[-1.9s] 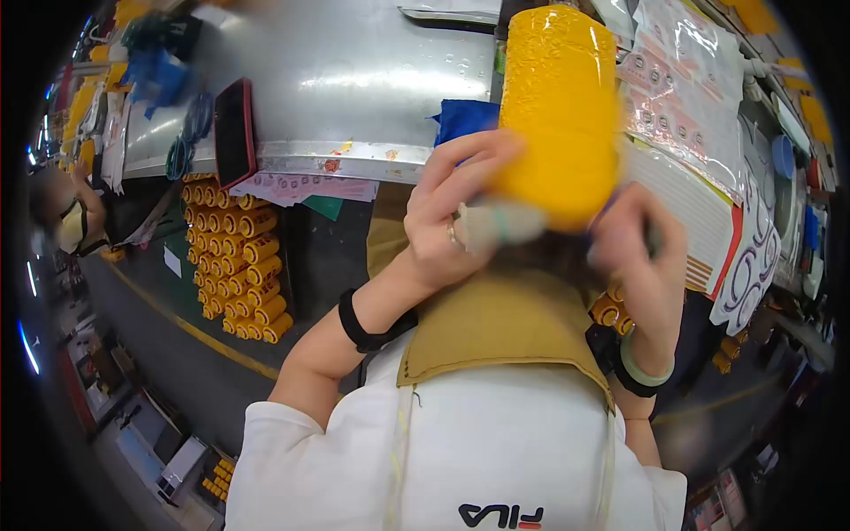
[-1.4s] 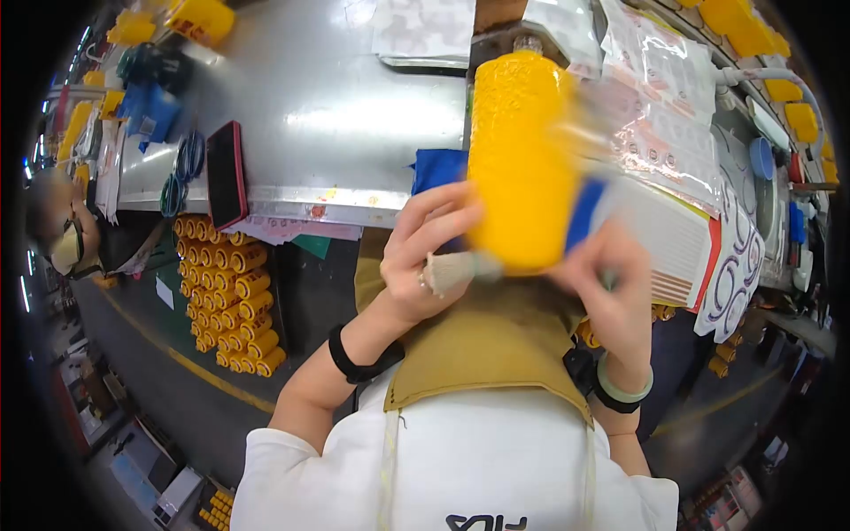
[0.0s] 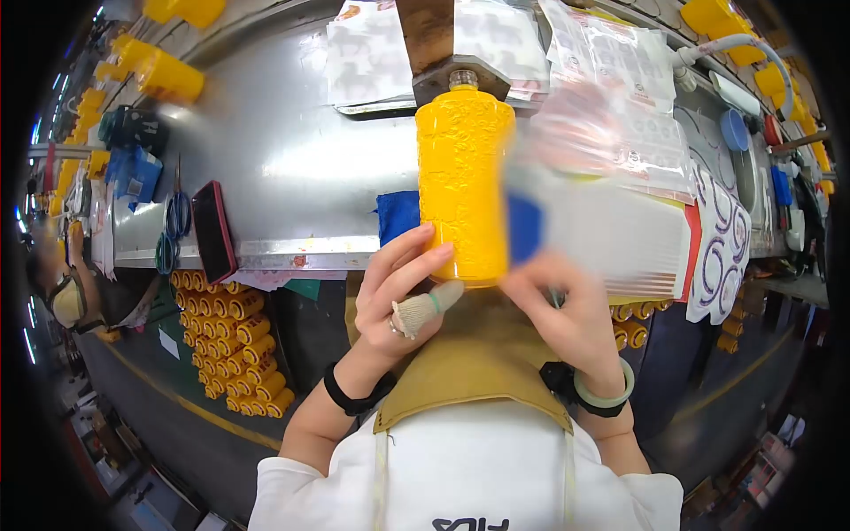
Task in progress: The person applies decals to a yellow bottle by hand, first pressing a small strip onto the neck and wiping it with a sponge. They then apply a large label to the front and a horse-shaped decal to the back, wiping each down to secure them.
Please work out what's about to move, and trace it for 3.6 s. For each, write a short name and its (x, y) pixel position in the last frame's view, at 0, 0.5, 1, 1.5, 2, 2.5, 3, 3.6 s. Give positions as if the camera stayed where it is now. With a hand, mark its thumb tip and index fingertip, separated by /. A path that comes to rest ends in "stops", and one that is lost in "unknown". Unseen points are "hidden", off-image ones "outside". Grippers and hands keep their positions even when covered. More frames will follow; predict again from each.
small green scraper: (556, 296) (566, 295) (558, 297) (579, 279) (602, 259) hidden hidden hidden
left hand: (448, 271)/(457, 281) (451, 277)/(459, 276) (441, 282)/(464, 284) (482, 283)/(499, 275) (465, 278)/(493, 280) (466, 278)/(483, 265) (469, 270)/(466, 263) (467, 273)/(468, 260)
right hand: (506, 284)/(519, 284) (521, 278)/(535, 280) (509, 282)/(524, 281) (534, 263)/(535, 265) (570, 241)/(567, 237) (696, 211)/(694, 211) (725, 173)/(724, 169) (732, 213)/(728, 194)

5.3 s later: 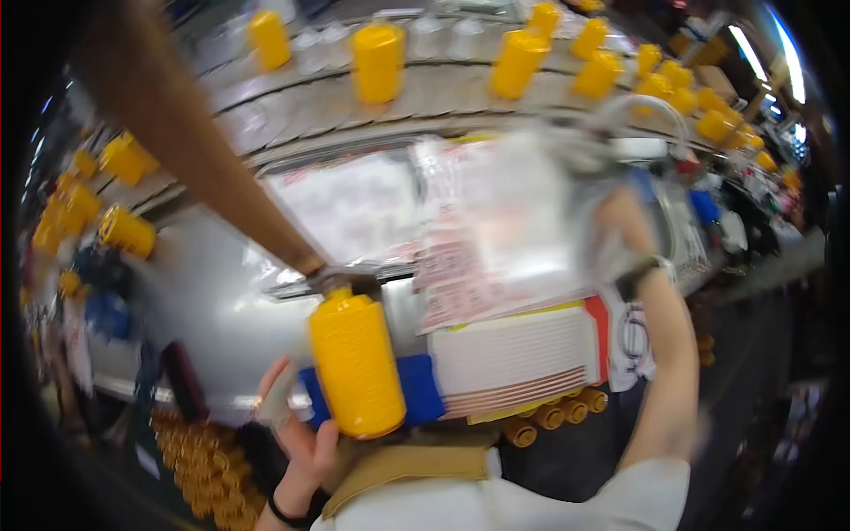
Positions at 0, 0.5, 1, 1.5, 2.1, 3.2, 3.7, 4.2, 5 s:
yellow embossed bottle: (357, 362) (349, 362) (350, 361) (347, 359) stops
purple patterned decal strip: hidden hidden (433, 240) (344, 300) (350, 301) (327, 307) stops
small green scraper: hidden (495, 328) (452, 318) (405, 324) (413, 324) (385, 330) (397, 322) (385, 332) (386, 332)
left hand: (331, 417)/(284, 368) (369, 371)/(303, 305) (366, 373)/(310, 303) (363, 372)/(313, 308) (370, 358)/(315, 306) (352, 358)/(308, 307) (344, 367)/(315, 316) (364, 363)/(319, 309) (359, 365)/(315, 310)
right hand: (581, 219)/(584, 220) (462, 291)/(456, 259) (414, 295)/(424, 240) (367, 297)/(371, 252) (373, 295)/(379, 259) (354, 326)/(343, 301) (361, 322)/(357, 305) (348, 326)/(344, 305) (351, 323)/(348, 306)

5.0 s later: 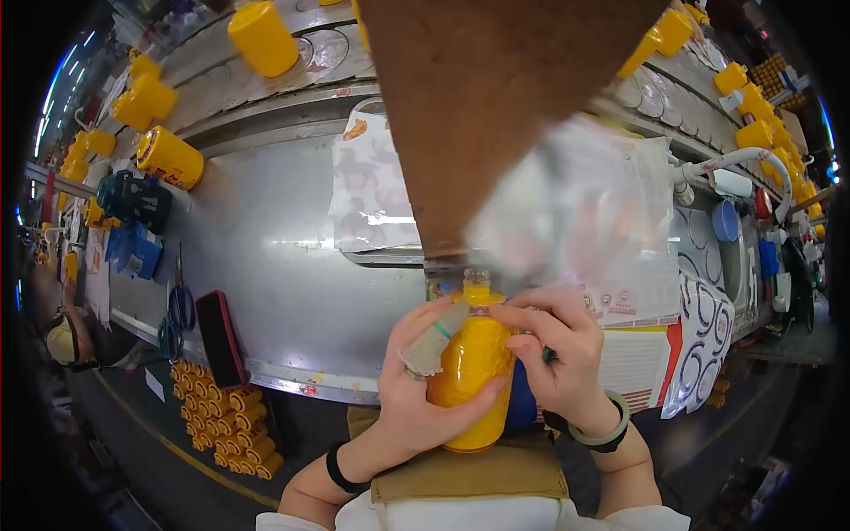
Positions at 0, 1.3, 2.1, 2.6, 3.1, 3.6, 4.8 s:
left hand: (491, 377)/(459, 312) (496, 376)/(463, 313) (483, 384)/(447, 311) (504, 381)/(462, 312) (473, 379)/(444, 318) stops

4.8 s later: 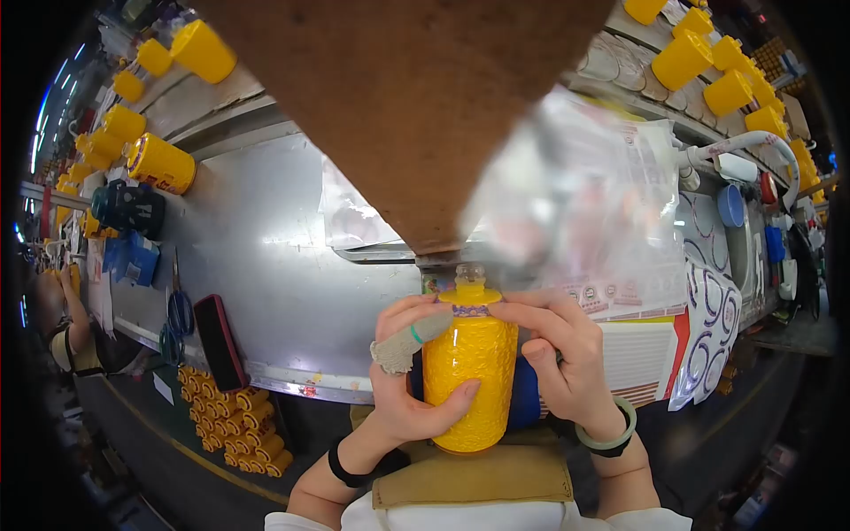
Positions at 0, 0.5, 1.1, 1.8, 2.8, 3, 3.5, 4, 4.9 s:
purple patterned decal strip: (470, 311) (474, 311) (489, 304) (488, 304) (481, 310) (490, 313) (483, 304) stops
small green scraper: (556, 354) (559, 359) (532, 399) (508, 431) (578, 346) (552, 368) (506, 443) (506, 442) (504, 435)
left hand: (472, 377)/(446, 317) (458, 370)/(439, 302) (356, 309)/(430, 287) (365, 302)/(430, 285) (443, 369)/(442, 308) (460, 358)/(472, 304) (366, 303)/(428, 284) (378, 304)/(438, 286) (406, 313)/(447, 301)
right hand: (517, 341)/(503, 310) (519, 340)/(503, 309) (482, 437)/(512, 355) (496, 417)/(500, 364) (549, 338)/(553, 295) (535, 376)/(535, 335) (491, 426)/(511, 366) (499, 433)/(513, 373) (492, 426)/(518, 356)

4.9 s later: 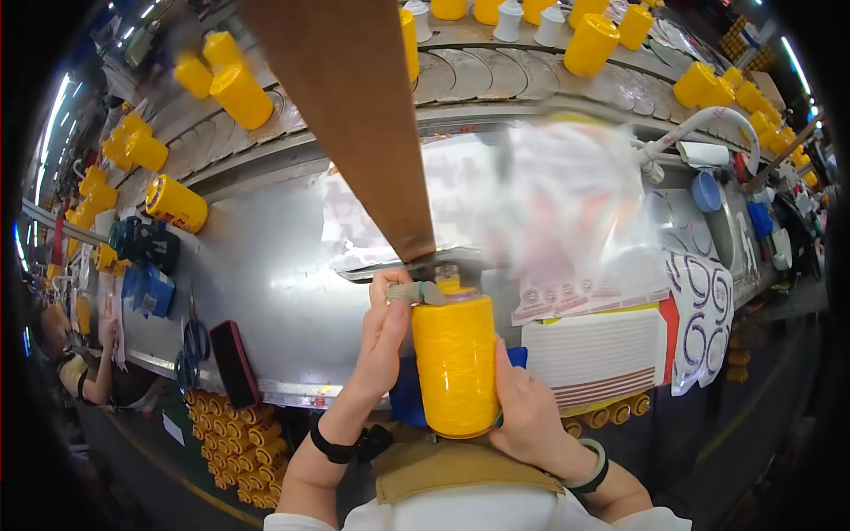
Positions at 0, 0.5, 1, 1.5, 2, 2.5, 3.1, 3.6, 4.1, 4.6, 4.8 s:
small green scraper: (498, 419) (493, 428) (492, 435) hidden hidden hidden hidden hidden (489, 436) hidden hidden
left hand: (395, 302)/(431, 298) (394, 299)/(423, 290) (401, 299)/(427, 290) (388, 285)/(422, 291) (395, 287)/(424, 274) (383, 273)/(415, 256) (413, 284)/(443, 278) (415, 345)/(409, 302) (415, 300)/(421, 277) (404, 379)/(395, 330) (425, 395)/(406, 341)
right hand: (487, 415)/(500, 342) (491, 412)/(493, 351) (493, 420)/(500, 353) (484, 416)/(503, 347) (477, 408)/(509, 339) (474, 410)/(498, 344) (483, 429)/(490, 364) (524, 403)/(526, 359) (473, 424)/(486, 365) (618, 280)/(615, 263) (608, 278)/(599, 265)

